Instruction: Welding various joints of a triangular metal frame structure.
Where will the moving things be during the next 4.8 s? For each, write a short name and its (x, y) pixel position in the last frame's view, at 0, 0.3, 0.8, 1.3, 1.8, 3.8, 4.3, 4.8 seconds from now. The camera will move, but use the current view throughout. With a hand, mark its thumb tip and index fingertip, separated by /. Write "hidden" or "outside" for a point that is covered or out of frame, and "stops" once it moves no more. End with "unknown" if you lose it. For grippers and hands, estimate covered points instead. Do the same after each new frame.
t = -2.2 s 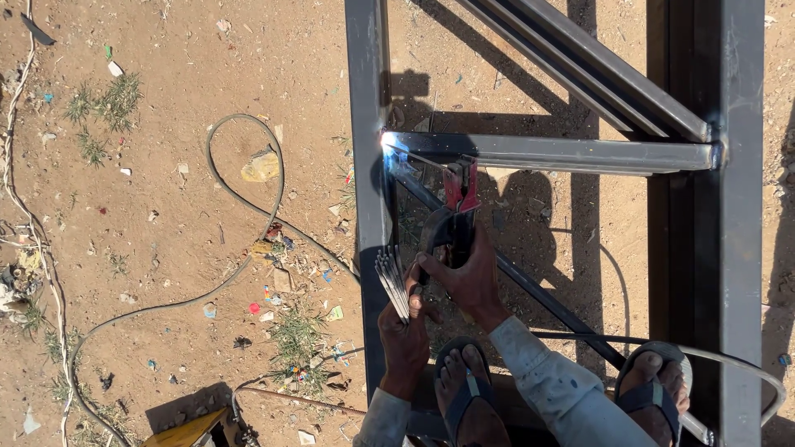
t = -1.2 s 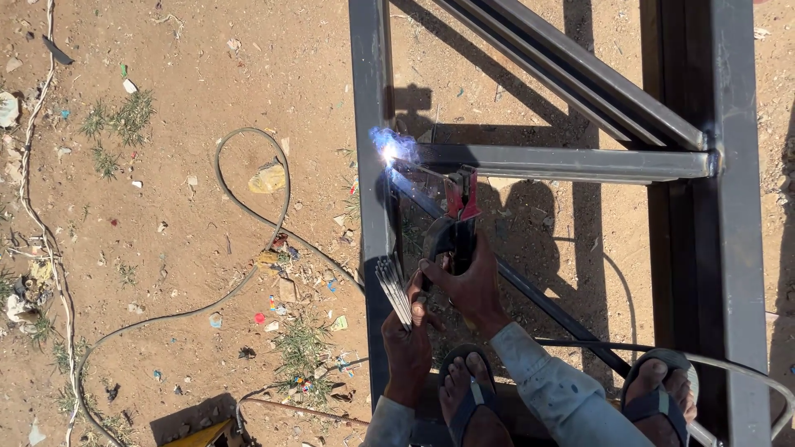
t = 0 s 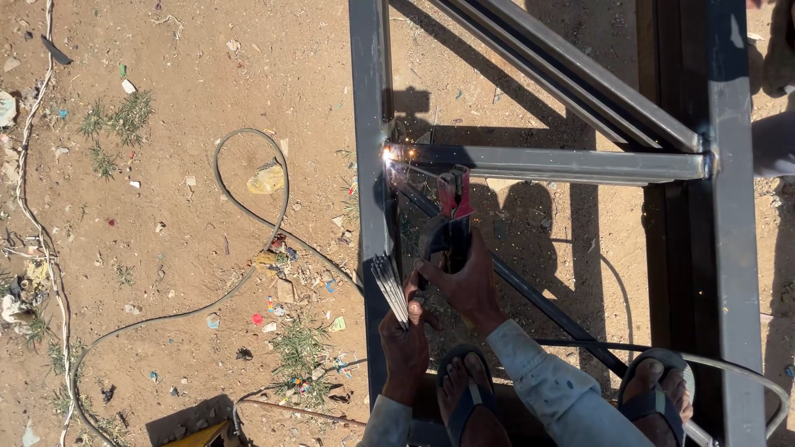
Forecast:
red and black electrode holder: (456, 216) (455, 216) (454, 216) (454, 215) (454, 215) outside outside outside
right hand: (419, 264)/(443, 239) (419, 264)/(443, 238) (416, 262)/(441, 234) (416, 263)/(440, 236) (417, 262)/(441, 236) outside outside outside

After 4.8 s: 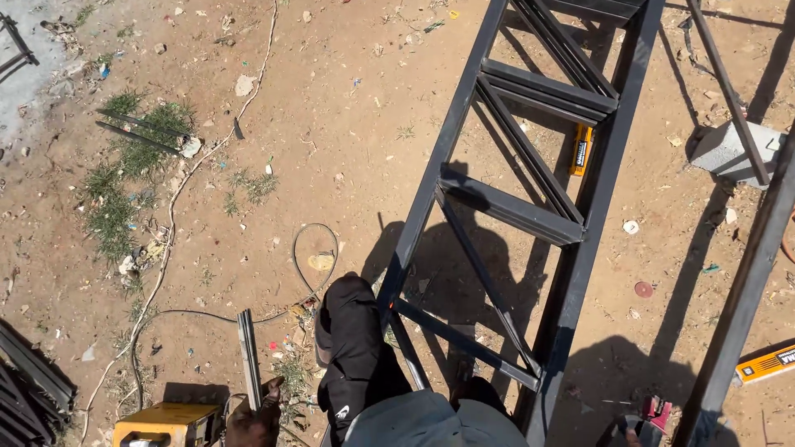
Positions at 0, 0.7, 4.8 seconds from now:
red and black electrode holder: (653, 422) outside (454, 299)
right hand: (607, 408)/(615, 388) outside (442, 289)/(448, 310)

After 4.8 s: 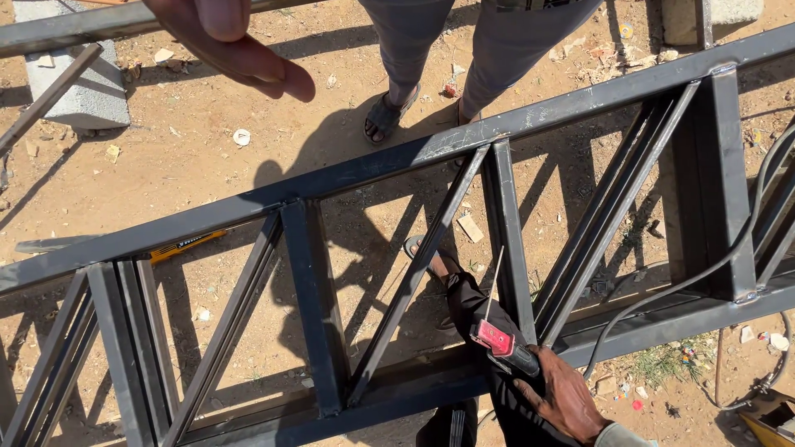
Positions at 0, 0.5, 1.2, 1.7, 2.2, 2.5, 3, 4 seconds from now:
red and black electrode holder: (507, 349) (508, 336) (553, 269) (493, 219) (521, 227) (571, 264) outside outside
right hand: (518, 382)/(529, 346) (523, 362)/(533, 334) (576, 321)/(595, 288) (520, 269)/(538, 240) (520, 257)/(540, 221) (594, 312)/(627, 280) outside/(778, 433) outside

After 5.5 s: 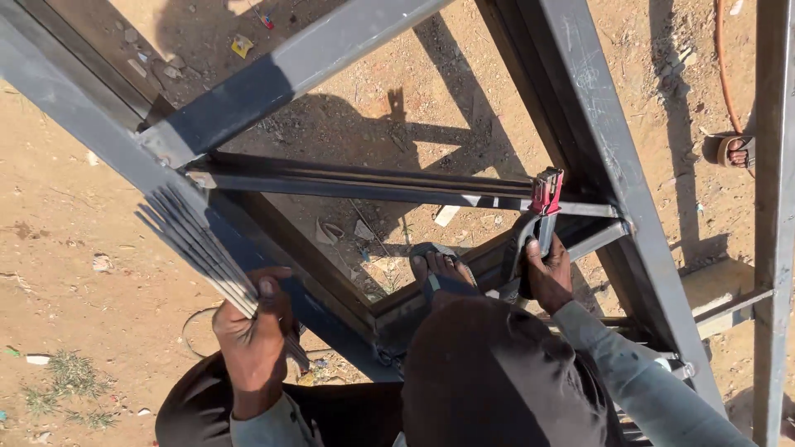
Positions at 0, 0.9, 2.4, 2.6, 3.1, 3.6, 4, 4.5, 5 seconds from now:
red and black electrode holder: (543, 217) (461, 151) (353, 162) stops
bundle of welding rods: (211, 255) (446, 213) (370, 250) (369, 249) (364, 251) (377, 242) stops
left hand: (268, 271)/(285, 273) (439, 263)/(428, 224) (396, 249)/(385, 230) (395, 247)/(384, 229) (390, 248)/(381, 230) (383, 247)/(360, 227) stops
right hand: (526, 241)/(526, 237) (474, 180)/(476, 159) (372, 186)/(382, 174) (371, 182)/(382, 171) (366, 186)/(378, 176) (369, 186)/(368, 175) (372, 185)/(371, 183) stops

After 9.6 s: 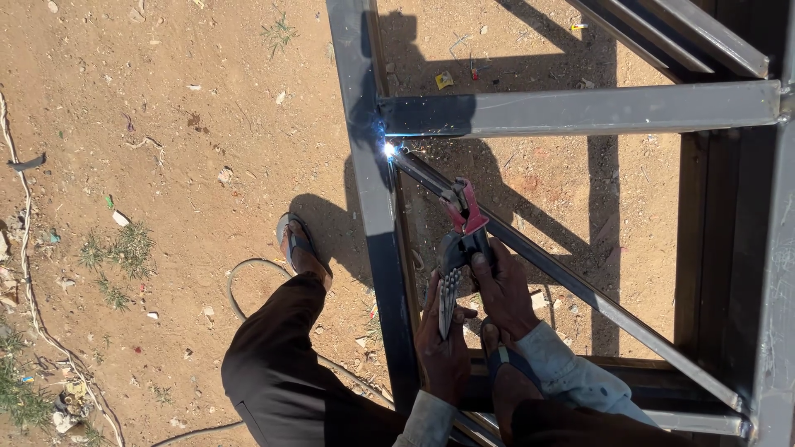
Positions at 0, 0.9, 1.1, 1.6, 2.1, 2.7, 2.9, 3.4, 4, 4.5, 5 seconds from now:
left hand: (458, 309)/(453, 289) (454, 308)/(459, 296) (457, 308)/(467, 308) (454, 306)/(448, 284) (454, 305)/(447, 284) (453, 304)/(437, 278) (453, 305)/(440, 279) (454, 305)/(446, 285) (457, 304)/(454, 291) (454, 303)/(450, 289) (456, 303)/(442, 279)

